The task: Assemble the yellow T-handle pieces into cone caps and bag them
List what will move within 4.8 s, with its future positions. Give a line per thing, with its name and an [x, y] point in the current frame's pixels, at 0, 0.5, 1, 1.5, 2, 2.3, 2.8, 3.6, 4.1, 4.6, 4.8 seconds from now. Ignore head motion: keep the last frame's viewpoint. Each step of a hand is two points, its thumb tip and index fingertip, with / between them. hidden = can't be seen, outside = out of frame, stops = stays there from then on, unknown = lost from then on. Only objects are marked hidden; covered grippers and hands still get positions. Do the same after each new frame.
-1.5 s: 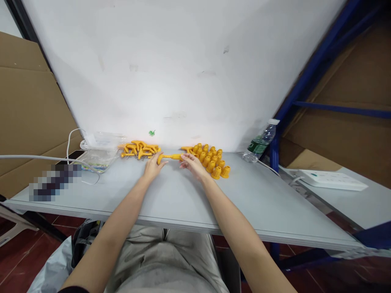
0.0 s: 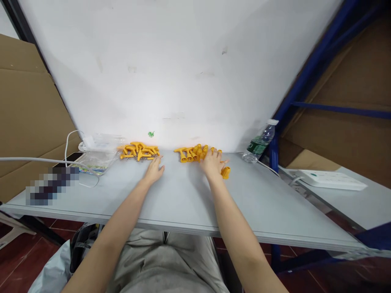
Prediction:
yellow cone cap: [215, 173] [214, 173] [184, 164] [190, 163] [186, 163] [183, 164] [181, 157] [177, 161] stops
yellow T-handle corkscrew: hidden hidden hidden hidden [139, 150] [142, 146] [157, 158] [160, 158] stops
left hand: [163, 166]/[164, 156] [162, 165]/[164, 157] [161, 166]/[165, 164] [141, 160]/[143, 152] [143, 151]/[143, 150] [144, 136]/[146, 136] [154, 161]/[158, 155] [157, 161]/[161, 156] [161, 164]/[163, 158] stops
right hand: [203, 159]/[207, 149] [211, 166]/[213, 161] [180, 169]/[183, 167] [186, 166]/[188, 166] [185, 167]/[185, 162] [183, 167]/[182, 162] [181, 160]/[179, 154] [180, 164]/[175, 157] [181, 164]/[174, 158] [180, 160]/[179, 158] [182, 157]/[181, 163]

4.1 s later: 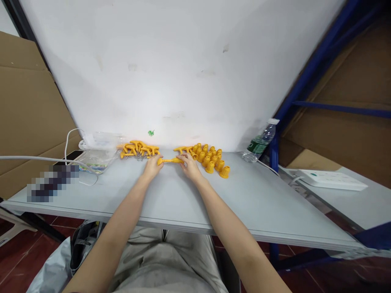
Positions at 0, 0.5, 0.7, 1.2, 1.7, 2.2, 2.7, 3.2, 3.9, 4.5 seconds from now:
yellow T-handle corkscrew: [162, 161] [162, 159] [162, 159] [163, 159] [162, 158] [162, 158] [161, 158] [161, 158] [173, 145] [175, 148]
right hand: [181, 163]/[175, 157] [180, 158]/[179, 157] [181, 155]/[181, 162] [185, 150]/[183, 164] [180, 156]/[179, 152] [180, 156]/[180, 155] [180, 155]/[180, 156] [179, 155]/[180, 157] [180, 157]/[174, 151] [174, 161]/[176, 152]

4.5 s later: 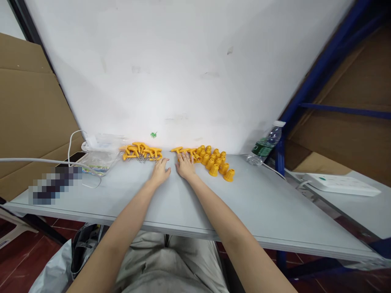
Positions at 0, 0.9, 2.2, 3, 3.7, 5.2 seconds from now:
yellow cone cap: [214, 170] [212, 168] [188, 164] [182, 164] stops
yellow T-handle corkscrew: hidden hidden [146, 154] [153, 159] [160, 164] [166, 162]
left hand: [169, 168]/[170, 160] [169, 168]/[171, 161] [148, 156]/[152, 154] unknown
right hand: [177, 163]/[179, 154] [213, 157]/[214, 153] [186, 168]/[186, 163] [185, 168]/[185, 161] [186, 166]/[184, 160] [186, 155]/[187, 169]

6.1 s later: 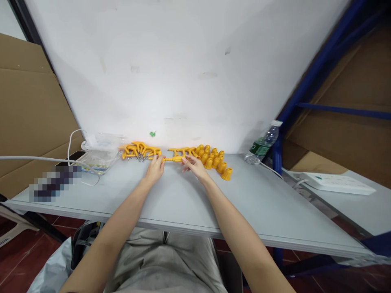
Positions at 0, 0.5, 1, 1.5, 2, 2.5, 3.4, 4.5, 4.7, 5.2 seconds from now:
yellow T-handle corkscrew: [164, 160] [165, 160] [164, 160] [164, 160] [168, 151] [169, 147] [171, 151] stops
yellow cone cap: [227, 174] [227, 174] [227, 174] [227, 174] [227, 174] [227, 174] hidden hidden [187, 165] [184, 161]
right hand: [181, 157]/[181, 158] [184, 154]/[182, 157] [181, 158]/[180, 153] [182, 156]/[181, 158] [184, 153]/[186, 156] [174, 157]/[170, 153] [219, 159]/[224, 157] unknown

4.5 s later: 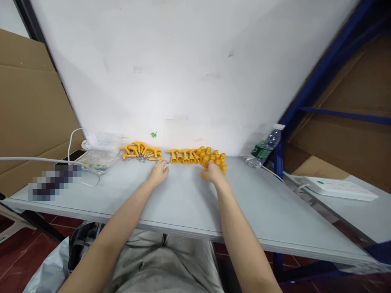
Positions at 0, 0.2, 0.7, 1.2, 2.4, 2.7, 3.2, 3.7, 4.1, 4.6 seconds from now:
yellow cone cap: hidden [188, 167] [185, 163] [185, 164] [182, 160] [181, 161] [183, 160] [177, 158] [177, 157] [178, 160]
yellow T-handle corkscrew: hidden hidden hidden [150, 152] [157, 158] [158, 159] [159, 159] [162, 158] stops
left hand: [167, 167]/[170, 164] [166, 167]/[170, 165] [162, 164]/[166, 162] [153, 156]/[158, 153] [160, 159]/[160, 156] [162, 159]/[161, 156] [163, 160]/[162, 157] [161, 161]/[163, 155] [159, 160]/[163, 152] [161, 162]/[166, 154]

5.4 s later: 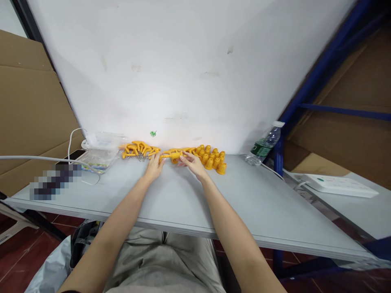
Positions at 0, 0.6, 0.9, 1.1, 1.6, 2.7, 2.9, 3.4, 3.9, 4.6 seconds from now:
yellow cone cap: [176, 155] [175, 155] [177, 153] [188, 150] [197, 151] [196, 152] [190, 153] [169, 156] stops
yellow T-handle corkscrew: [162, 157] [163, 157] [163, 153] [175, 145] [188, 145] [188, 143] [185, 142] [172, 148] [170, 149] [167, 150]
left hand: [164, 159]/[165, 154] [165, 159]/[164, 153] [166, 159]/[162, 147] [168, 161]/[168, 153] [175, 159]/[177, 157] unknown
right hand: [178, 156]/[178, 151] [178, 155]/[178, 154] [182, 151]/[186, 154] [191, 148]/[196, 152] [197, 149]/[204, 153] [192, 152]/[199, 152] [185, 154]/[192, 151] [170, 157]/[168, 152] [167, 158]/[168, 152] [214, 163]/[218, 160]

